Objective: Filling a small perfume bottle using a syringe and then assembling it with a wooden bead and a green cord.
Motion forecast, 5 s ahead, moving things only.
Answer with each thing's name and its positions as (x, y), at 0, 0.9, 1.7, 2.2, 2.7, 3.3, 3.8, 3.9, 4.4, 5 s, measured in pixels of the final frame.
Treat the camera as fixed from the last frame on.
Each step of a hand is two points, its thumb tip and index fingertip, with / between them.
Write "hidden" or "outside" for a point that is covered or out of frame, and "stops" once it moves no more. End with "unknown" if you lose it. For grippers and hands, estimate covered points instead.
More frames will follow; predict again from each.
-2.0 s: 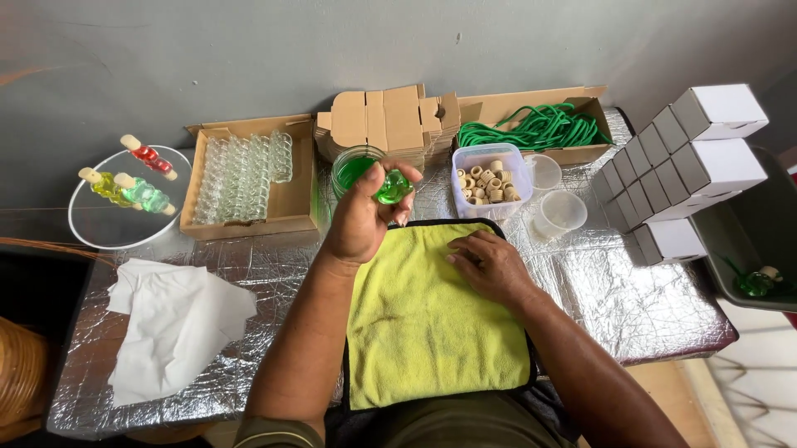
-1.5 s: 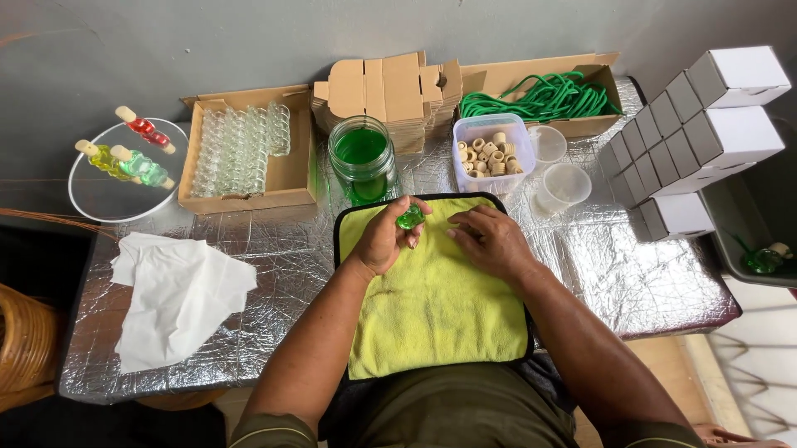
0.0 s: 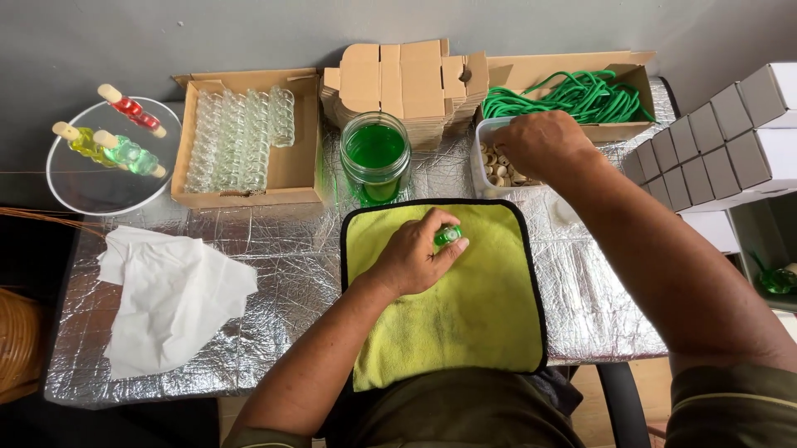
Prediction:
wooden bead cap: hidden (519, 151) (472, 256) (474, 281) (471, 282) (471, 281) (468, 283) (467, 283) (460, 270) (458, 251)
length of green cord: hidden hidden hidden (552, 101) (551, 57) (594, 31) outside (650, 20) (510, 305) (531, 274)
left hand: (463, 243)/(457, 227) (462, 236)/(458, 206) (478, 268)/(485, 245) (476, 290)/(483, 270) (474, 293)/(481, 271) (475, 291)/(481, 272) (473, 293)/(477, 275) (473, 293)/(475, 275) (462, 277)/(464, 266) (462, 263)/(461, 241)
right hand: (506, 151)/(503, 151) (500, 156)/(495, 154) (537, 185)/(531, 179) (551, 107)/(550, 100) (584, 52)/(580, 56) unknown

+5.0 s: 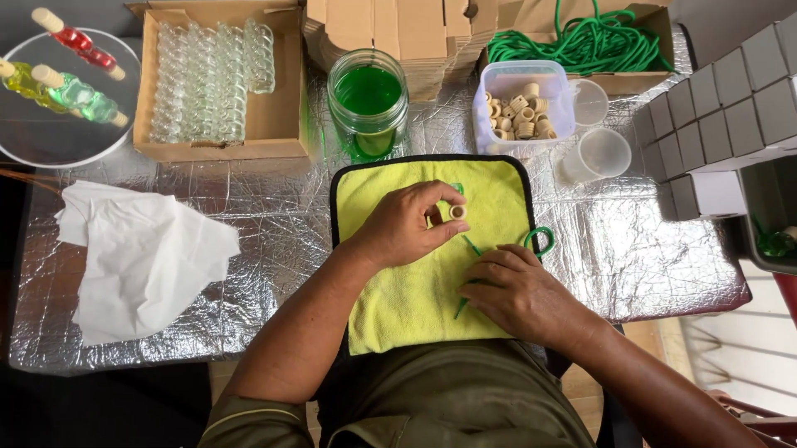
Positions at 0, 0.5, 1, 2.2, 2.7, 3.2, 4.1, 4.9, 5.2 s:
length of green cord: (533, 236) (532, 239) (487, 227) (475, 217) (476, 217) (474, 215) stops
right hand: (465, 299)/(464, 294) (458, 303)/(461, 298) (489, 236)/(488, 230) (481, 225)/(478, 224) stops

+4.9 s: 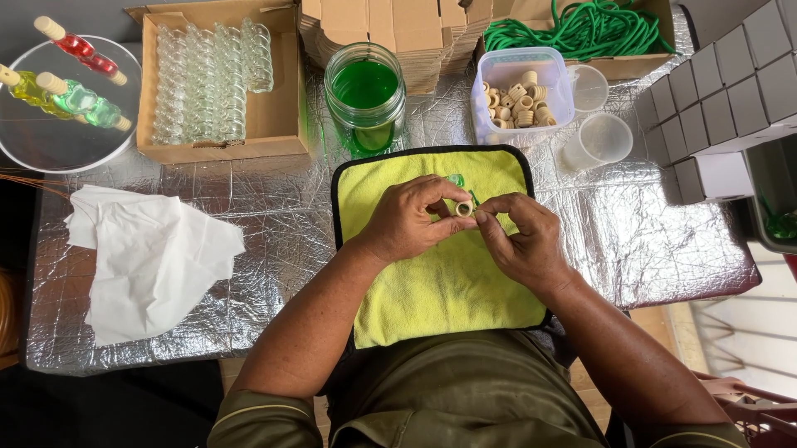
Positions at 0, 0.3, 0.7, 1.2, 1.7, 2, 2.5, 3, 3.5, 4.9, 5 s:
wooden bead cap: (463, 208) (462, 209) (465, 219) (475, 227) (487, 219) (484, 219) (482, 212) (481, 204) (484, 207) (487, 204) (490, 203)
length of green cord: (474, 200) (474, 199) (487, 239) (492, 250) (500, 249) (500, 249) (493, 244) stops
left hand: (472, 221)/(467, 200) (472, 225)/(468, 200) (474, 239)/(465, 201) (473, 254)/(484, 195) (471, 213)/(475, 215) (469, 210)/(469, 218) (468, 206)/(468, 210) (460, 202)/(465, 208) (466, 206)/(471, 206) stops
right hand: (480, 211)/(482, 211) (479, 212)/(478, 209) (473, 224)/(464, 201) (481, 238)/(467, 221) (493, 227)/(480, 209) (491, 226)/(478, 208) (489, 218)/(476, 199) (491, 209)/(473, 192) (493, 211)/(476, 194) (490, 213)/(480, 191) (489, 212)/(481, 189)

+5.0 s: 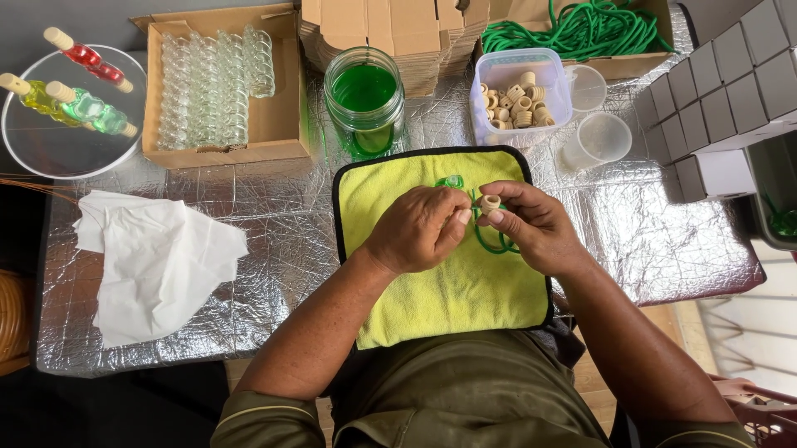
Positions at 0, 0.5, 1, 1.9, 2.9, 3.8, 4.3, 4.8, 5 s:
length of green cord: (488, 244) (488, 245) (485, 239) (480, 225) (463, 204) (452, 207) (449, 209) stops
left hand: (464, 213)/(468, 209) (467, 206)/(463, 214) (456, 189)/(448, 202) (428, 210)/(418, 220) (413, 232)/(398, 244) (386, 246)/(373, 257) (373, 255)/(359, 263) (361, 260)/(346, 275) (354, 264)/(339, 280)
right hand: (489, 214)/(481, 190) (476, 227)/(469, 196) (479, 210)/(472, 187) (479, 205)/(472, 186) (478, 209)/(470, 188) (481, 205)/(472, 183) stops

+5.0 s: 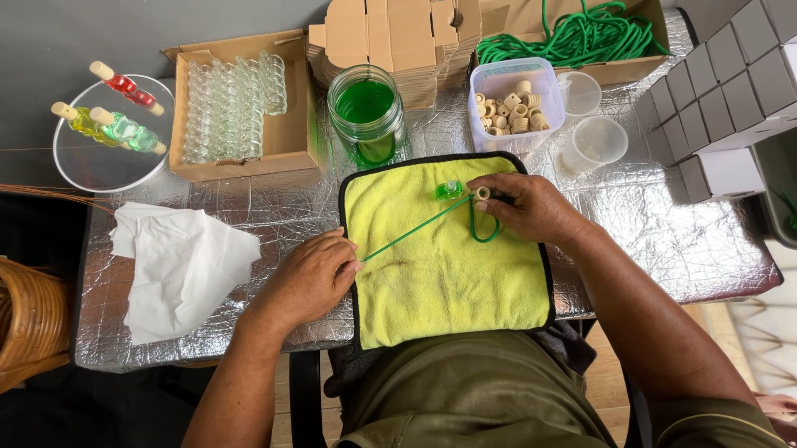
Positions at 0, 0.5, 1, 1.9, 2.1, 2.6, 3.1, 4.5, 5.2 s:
wooden bead cap: (482, 193) (481, 187) (491, 179) (490, 182) (488, 185) (489, 185) (493, 181) (483, 185) (483, 185)
length of green cord: (443, 213) (472, 220) (487, 228) (454, 197) (449, 204) (449, 206) (454, 208) (459, 213) (461, 206)
left hand: (356, 264)/(342, 279) (470, 256)/(459, 222) (458, 290)/(446, 298) (387, 245)/(378, 246) (374, 251)/(366, 259) (363, 265)/(359, 275) (377, 282)/(369, 287) (425, 264)/(422, 268) (450, 240)/(452, 233)
right hand: (480, 202)/(468, 184) (477, 202)/(467, 180) (486, 189)/(478, 171) (484, 193)/(477, 172) (483, 194)/(473, 174) (485, 194)/(477, 175) (491, 189)/(484, 170) (472, 272)/(468, 277) (465, 229)/(463, 228)

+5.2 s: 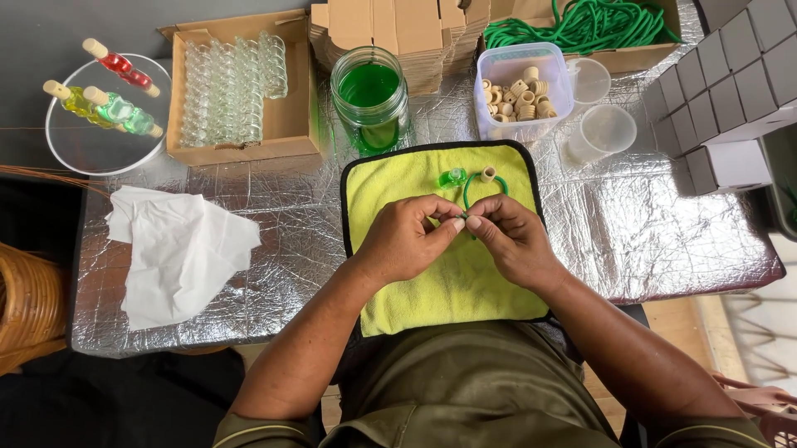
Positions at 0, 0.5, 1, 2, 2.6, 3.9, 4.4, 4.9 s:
wooden bead cap: (488, 174) (488, 174) (488, 174) (511, 205) (505, 196) (502, 196) (493, 194) (494, 196)
length of green cord: (466, 195) (467, 192) (472, 195) (448, 137) (499, 155) stops
left hand: (454, 229)/(457, 223) (460, 217)/(462, 213) (464, 192)/(466, 196) (386, 75)/(388, 85) (421, 111)/(403, 87) (492, 188)/(487, 196) (481, 180)/(488, 188) (482, 187)/(483, 189)
right hand: (470, 219)/(467, 217) (466, 214)/(467, 212) (463, 209)/(451, 205) (498, 185)/(485, 200) (513, 170)/(491, 180) (503, 164)/(481, 164) (503, 164)/(483, 166) (498, 165)/(480, 172)

